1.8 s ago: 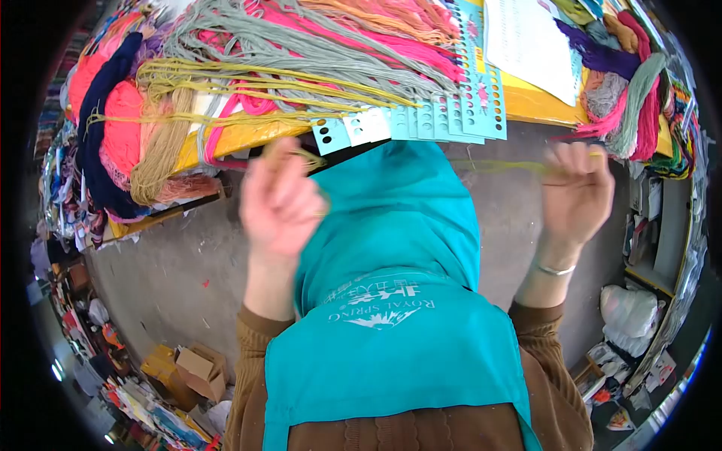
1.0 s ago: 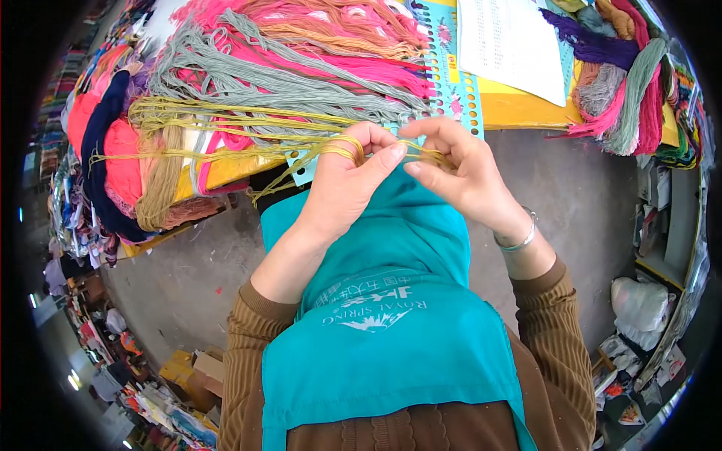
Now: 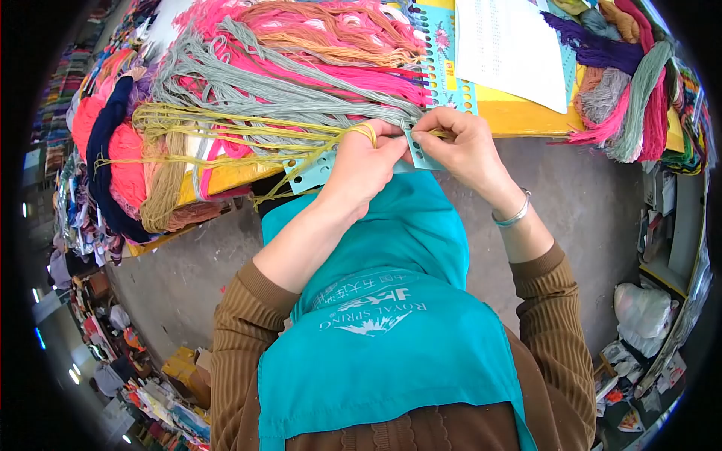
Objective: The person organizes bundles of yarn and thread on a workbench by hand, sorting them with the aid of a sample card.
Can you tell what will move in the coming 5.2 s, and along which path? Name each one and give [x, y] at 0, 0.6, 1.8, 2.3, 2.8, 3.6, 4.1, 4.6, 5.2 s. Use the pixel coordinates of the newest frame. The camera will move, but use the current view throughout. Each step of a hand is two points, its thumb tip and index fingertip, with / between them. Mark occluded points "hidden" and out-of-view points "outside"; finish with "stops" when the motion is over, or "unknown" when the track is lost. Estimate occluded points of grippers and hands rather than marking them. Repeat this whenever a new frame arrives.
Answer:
yellow-green thread strands: [350, 138] [350, 141] [293, 107] [282, 106] stops
yellow-green thread strands: hidden hidden hidden [307, 170] [332, 167] [498, 272] [395, 169] [370, 140] [373, 129]
turquoise punched sample cards: [426, 135] [424, 134] [402, 147] [400, 139] [400, 139] [400, 139] [400, 139] [428, 142] [430, 141]
left hand: [406, 140]/[407, 136] [401, 145]/[411, 156] [159, 102]/[175, 95] [271, 149]/[340, 115] [262, 163]/[328, 148] [103, 201]/[106, 202] [406, 172]/[411, 172] [399, 143]/[412, 138] [417, 131]/[421, 130]
right hand: [419, 135]/[420, 134] [407, 141]/[415, 127] [411, 130]/[414, 117] [317, 174]/[320, 162] [354, 188]/[360, 187] [635, 154]/[633, 142] [416, 188]/[407, 157] [436, 132]/[437, 131] [434, 133]/[433, 131]

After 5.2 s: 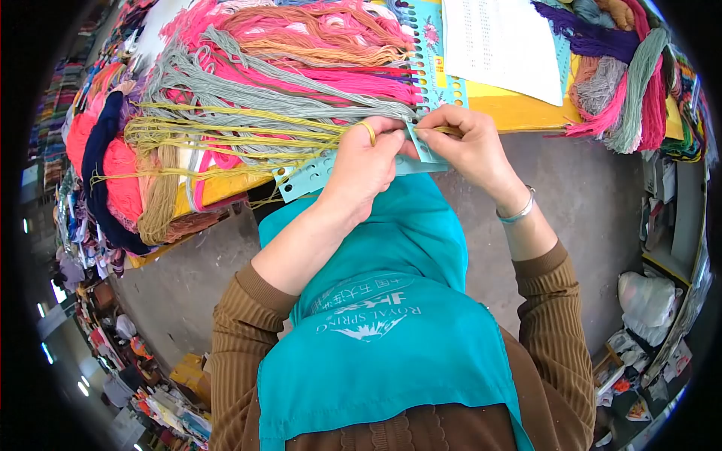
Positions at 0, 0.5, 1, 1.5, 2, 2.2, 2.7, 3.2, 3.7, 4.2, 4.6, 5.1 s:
yellow-green thread strands: [361, 133] [357, 131] [367, 130] [358, 131] [362, 129] [339, 116] [289, 121] [289, 121] [289, 121] [289, 121] hidden hidden
yellow-green thread strands: [271, 198] [267, 197] [269, 192] [267, 198] [268, 196] [260, 181] [241, 138] [374, 176] [573, 202] [433, 165] [442, 131] [441, 131]
left hand: [405, 133]/[410, 132] [386, 130]/[389, 131] [419, 137]/[420, 147] [393, 129]/[388, 146] [408, 142]/[399, 155] [290, 108]/[279, 131] [193, 136]/[235, 113] [176, 116]/[221, 85] [173, 112]/[182, 101] [419, 167]/[421, 158] [408, 152]/[411, 137] [417, 139]/[422, 133]
right hand: [424, 134]/[423, 132] [413, 137]/[417, 129] [412, 118]/[417, 115] [411, 111]/[416, 112] [409, 112]/[415, 114] [414, 123]/[419, 117] [400, 132]/[403, 119] [487, 175]/[487, 175] [658, 189]/[660, 172] [434, 179]/[427, 155] [442, 131]/[443, 129] [437, 132]/[439, 129]

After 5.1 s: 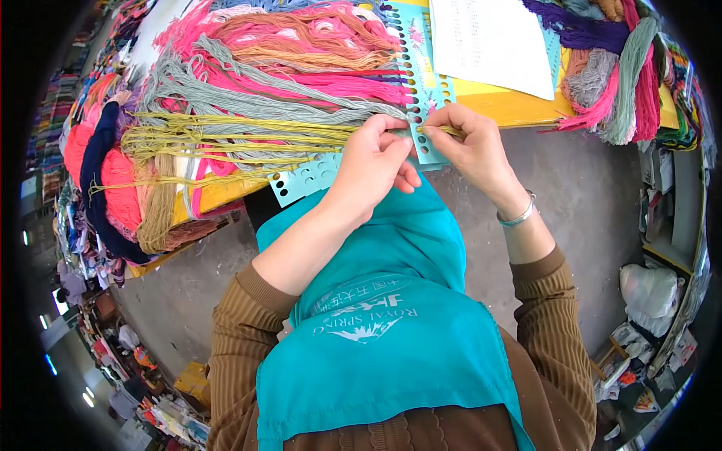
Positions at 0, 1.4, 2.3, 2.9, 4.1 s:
yellow-green thread strands: [434, 131] [430, 116] [283, 106] stops
turquoise punched sample cards: [420, 135] [409, 144] [385, 150] [392, 146] [392, 146]
left hand: [409, 138]/[414, 132] [353, 112]/[330, 133] [102, 159]/[89, 153] [107, 152]/[95, 145] [207, 151]/[196, 127]
right hand: [429, 131]/[431, 127] [417, 110]/[417, 110] [416, 117]/[427, 111] [417, 117]/[428, 111] [469, 44]/[470, 24]

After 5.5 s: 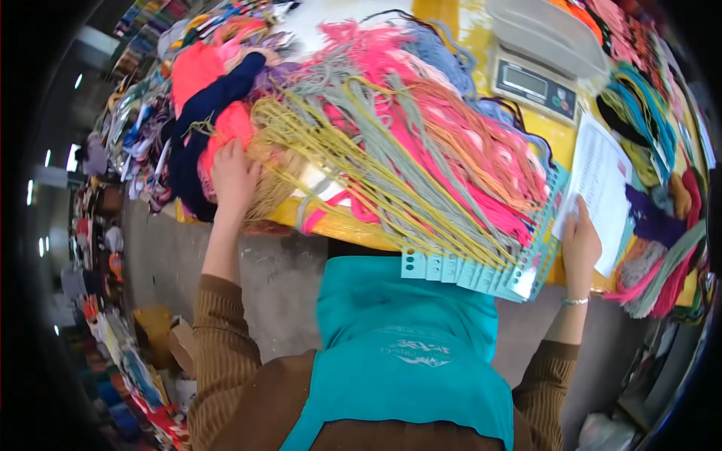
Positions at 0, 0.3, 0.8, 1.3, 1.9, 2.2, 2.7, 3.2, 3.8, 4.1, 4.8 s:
peach yarn skein: [255, 159] [255, 159] [255, 159] [255, 159] [255, 159] [255, 159] [255, 159] [262, 164] [238, 108] [285, 88] [228, 120]
tan yarn skein: [271, 178] [271, 178] [255, 163] [260, 164] [185, 166] [159, 182] [190, 146] [180, 116] [172, 128] [192, 137] [232, 156]
left hand: [254, 159]/[239, 141] [274, 165]/[263, 148] [294, 123]/[288, 101] [290, 147]/[283, 141] [150, 165]/[155, 145] [120, 182]/[119, 164] [162, 96]/[161, 90] [218, 121]/[211, 99] [220, 139]/[206, 113] [187, 111]/[179, 108] [212, 123]/[218, 96]
right hand: [571, 216]/[580, 197] [572, 217]/[580, 198] [464, 172]/[460, 150] [321, 144]/[319, 139] [294, 156]/[292, 145] [277, 160]/[275, 155] [280, 128]/[286, 124] [269, 122]/[270, 106] [256, 32]/[264, 22] [319, 8]/[300, 7] [234, 83]/[235, 55]

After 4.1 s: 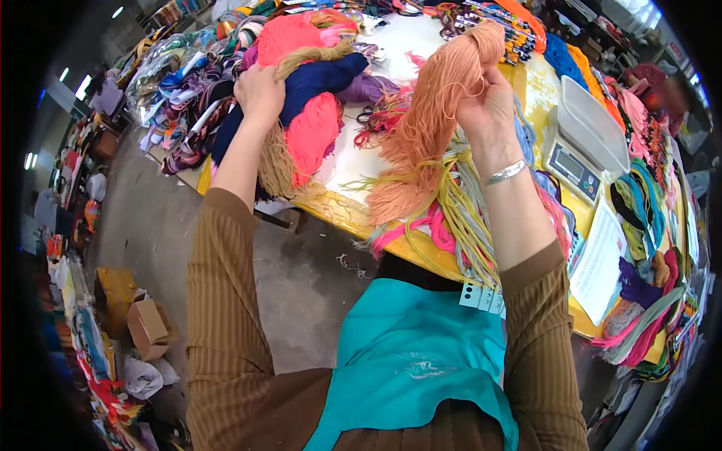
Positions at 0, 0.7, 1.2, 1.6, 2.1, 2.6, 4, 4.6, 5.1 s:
peach yarn skein: [438, 110] [415, 122] [151, 107] [149, 249] [229, 290] [211, 317] [293, 283] [352, 291] [387, 312]
tan yarn skein: [273, 107] [308, 145] [332, 171] stops
left hand: [280, 77]/[271, 70] [410, 112]/[408, 88] unknown
right hand: [486, 60]/[470, 49] [421, 85]/[424, 59] [433, 196]/[433, 173] [440, 197]/[442, 183] [355, 272]/[345, 264] [393, 203]/[391, 197] [419, 135]/[428, 134] [375, 293]/[360, 277] [402, 322]/[395, 312]

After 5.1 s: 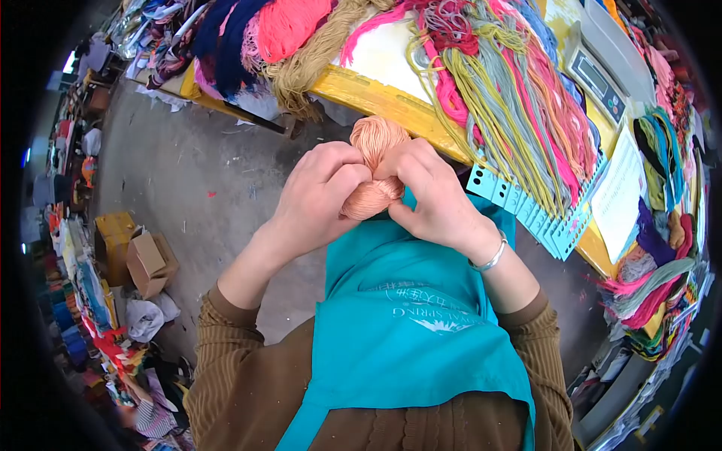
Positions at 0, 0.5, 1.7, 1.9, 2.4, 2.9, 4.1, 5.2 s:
peach yarn skein: [375, 171] [383, 189] [322, 162] [294, 147] [319, 195] [329, 227] hidden [425, 241]
left hand: [366, 200]/[366, 179] [370, 225]/[367, 233] [265, 122]/[275, 124] [215, 91]/[224, 98] [326, 218]/[327, 169] [312, 257]/[351, 217] unknown
right hand: [397, 198]/[387, 177] [402, 212]/[404, 193] [388, 182]/[380, 169] [377, 195]/[365, 150] [328, 202]/[323, 167] [349, 213]/[344, 198] unknown

